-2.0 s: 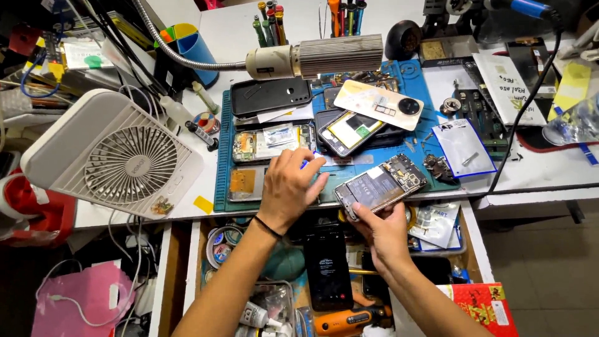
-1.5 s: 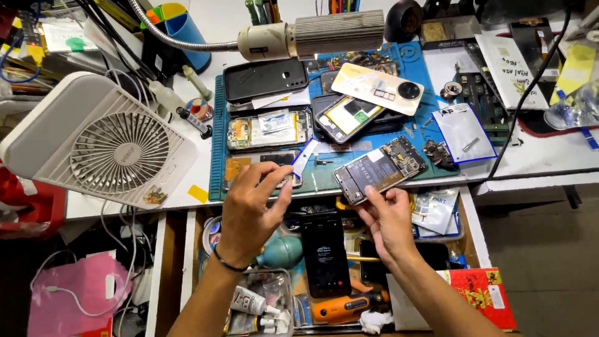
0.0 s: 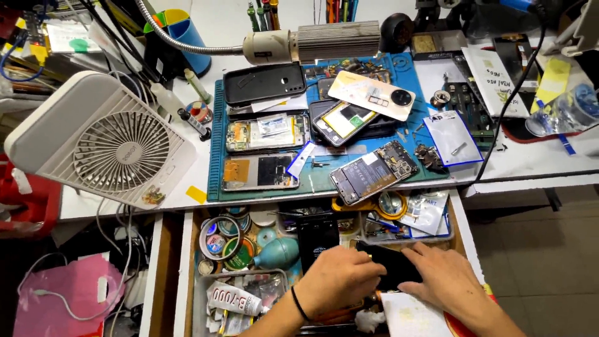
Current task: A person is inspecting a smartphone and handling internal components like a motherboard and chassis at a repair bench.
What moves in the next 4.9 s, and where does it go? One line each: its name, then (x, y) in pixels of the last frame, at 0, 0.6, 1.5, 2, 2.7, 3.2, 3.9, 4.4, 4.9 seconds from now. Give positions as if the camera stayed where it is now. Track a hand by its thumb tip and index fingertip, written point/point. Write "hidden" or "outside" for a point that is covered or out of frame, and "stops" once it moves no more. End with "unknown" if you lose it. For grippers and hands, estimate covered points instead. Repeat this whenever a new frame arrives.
white smartphone with black screen: (391, 267) (386, 266) (333, 226) (276, 206) (281, 210) (283, 211) (281, 205) (306, 195) (326, 188)
left hand: (378, 274)/(380, 273) (348, 242)/(354, 235) (350, 237)/(323, 189) (249, 194)/(298, 165) (257, 195)/(310, 173) (257, 195)/(315, 177) (257, 199)/(298, 165) (311, 211)/(288, 173) (300, 207)/(300, 173)
right hand: (399, 286)/(405, 251) (405, 275)/(405, 262) (347, 268)/(349, 236) (359, 246)/(333, 222) (345, 261)/(310, 244) (347, 260)/(314, 250) (351, 244)/(328, 226) (322, 243)/(318, 204) (356, 209)/(335, 186)

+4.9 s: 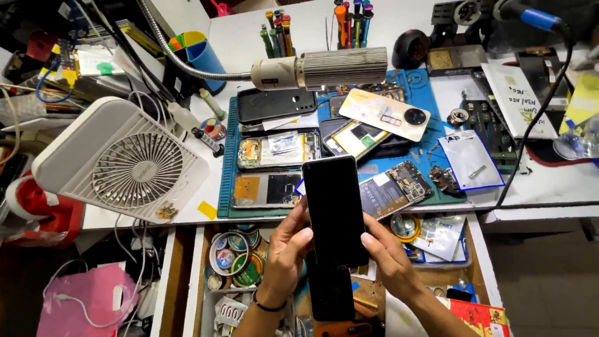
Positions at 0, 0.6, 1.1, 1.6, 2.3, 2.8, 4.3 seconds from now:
white smartphone with black screen: (335, 212) (338, 211) (337, 213) (339, 213) (337, 214) (334, 213) (307, 229)
left hand: (309, 230)/(310, 195) (313, 231)/(309, 195) (312, 232)/(307, 196) (314, 237)/(308, 203) (315, 238)/(307, 203) (309, 233)/(304, 204) (328, 250)/(309, 197)
right hand: (366, 234)/(345, 208) (368, 235)/(348, 202) (372, 236)/(347, 206) (373, 236)/(349, 205) (373, 236)/(347, 208) (362, 243)/(351, 210) (335, 281)/(333, 234)

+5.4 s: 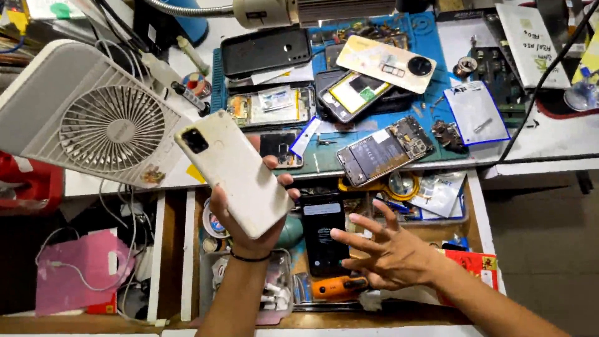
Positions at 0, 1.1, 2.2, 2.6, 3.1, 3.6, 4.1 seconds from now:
white smartphone with black screen: (234, 174) (233, 174) (237, 175) (269, 181) (307, 186) (325, 170) (313, 159)
left hand: (218, 189)/(255, 142) (216, 191)/(253, 140) (217, 193)/(259, 142) (257, 198)/(292, 151) (315, 202)/(298, 156) (313, 199)/(296, 150) (309, 190)/(281, 149)
right hand: (364, 275)/(334, 263) (377, 256)/(362, 248) (379, 250)/(359, 246) (374, 231)/(361, 198) (339, 211)/(318, 173) (354, 183)/(326, 161) (359, 212)/(329, 179)

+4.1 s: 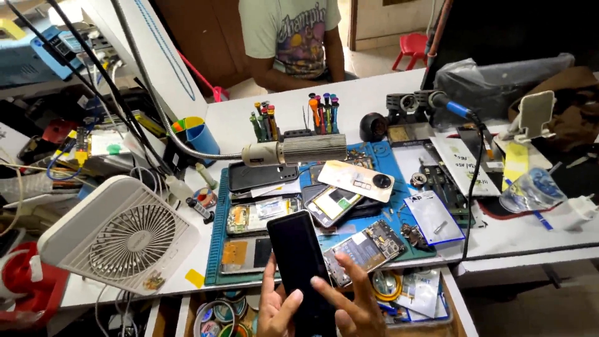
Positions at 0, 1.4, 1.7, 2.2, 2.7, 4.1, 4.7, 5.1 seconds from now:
white smartphone with black screen: (300, 262) (301, 263) (301, 263) (302, 263) (308, 276) (319, 275) (320, 279) (312, 277)
left hand: (298, 292)/(274, 253) (299, 293)/(277, 254) (300, 293)/(278, 254) (299, 291)/(279, 254) (300, 294)/(297, 254) (307, 294)/(317, 266) (306, 299)/(316, 268) (303, 297)/(308, 262)
right hand: (341, 311)/(315, 281) (338, 305)/(309, 288) (339, 306)/(310, 289) (338, 306)/(308, 287) (356, 296)/(333, 262) (358, 294)/(343, 261) (345, 307)/(344, 265) (341, 320)/(317, 272)

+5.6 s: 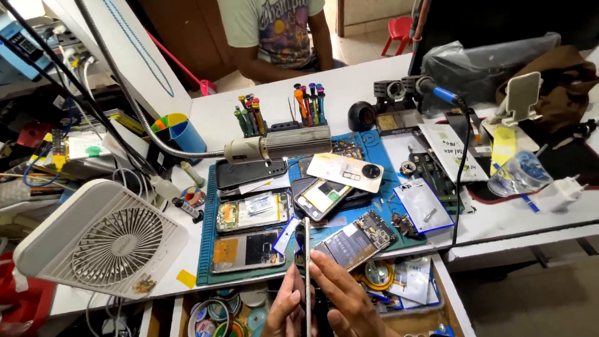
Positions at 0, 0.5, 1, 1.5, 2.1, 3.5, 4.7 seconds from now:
white smartphone with black screen: (306, 274) (305, 275) (303, 278) (300, 280) (292, 281) (342, 245) (318, 255)
left hand: (298, 293)/(298, 260) (298, 297)/(308, 260) (301, 307)/(312, 267) (299, 303)/(309, 265) (292, 299)/(295, 258) (272, 313)/(285, 275) (285, 318)/(282, 264)
right hand: (334, 315)/(311, 267) (335, 321)/(307, 271) (328, 321)/(303, 277) (329, 321)/(303, 276) (331, 323)/(301, 277) (372, 260)/(322, 257) (336, 297)/(323, 246)

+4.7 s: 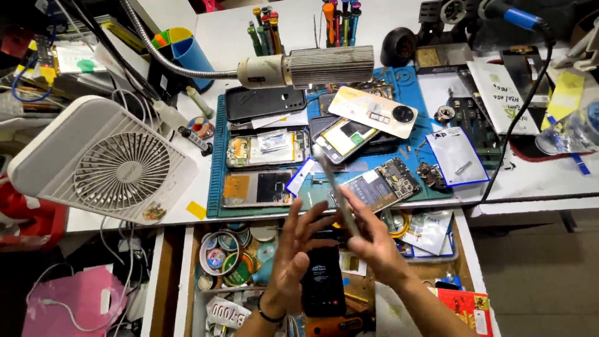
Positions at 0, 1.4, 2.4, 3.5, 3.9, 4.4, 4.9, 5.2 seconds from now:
white smartphone with black screen: (337, 195) (288, 202) (308, 207) (314, 212) (320, 215) (321, 220) stops
left hand: (301, 254)/(298, 201) (248, 222)/(270, 185) (279, 229)/(287, 194) (294, 227)/(294, 193) (295, 225)/(299, 192) (296, 179)/(294, 161) (293, 174)/(300, 162) (294, 174)/(300, 166)
right hand: (356, 238)/(342, 186) (374, 239)/(355, 203) (352, 238)/(338, 204) (355, 231)/(339, 199) (343, 220)/(315, 218) (343, 221)/(315, 221) (348, 218)/(319, 226) (347, 220)/(317, 220)

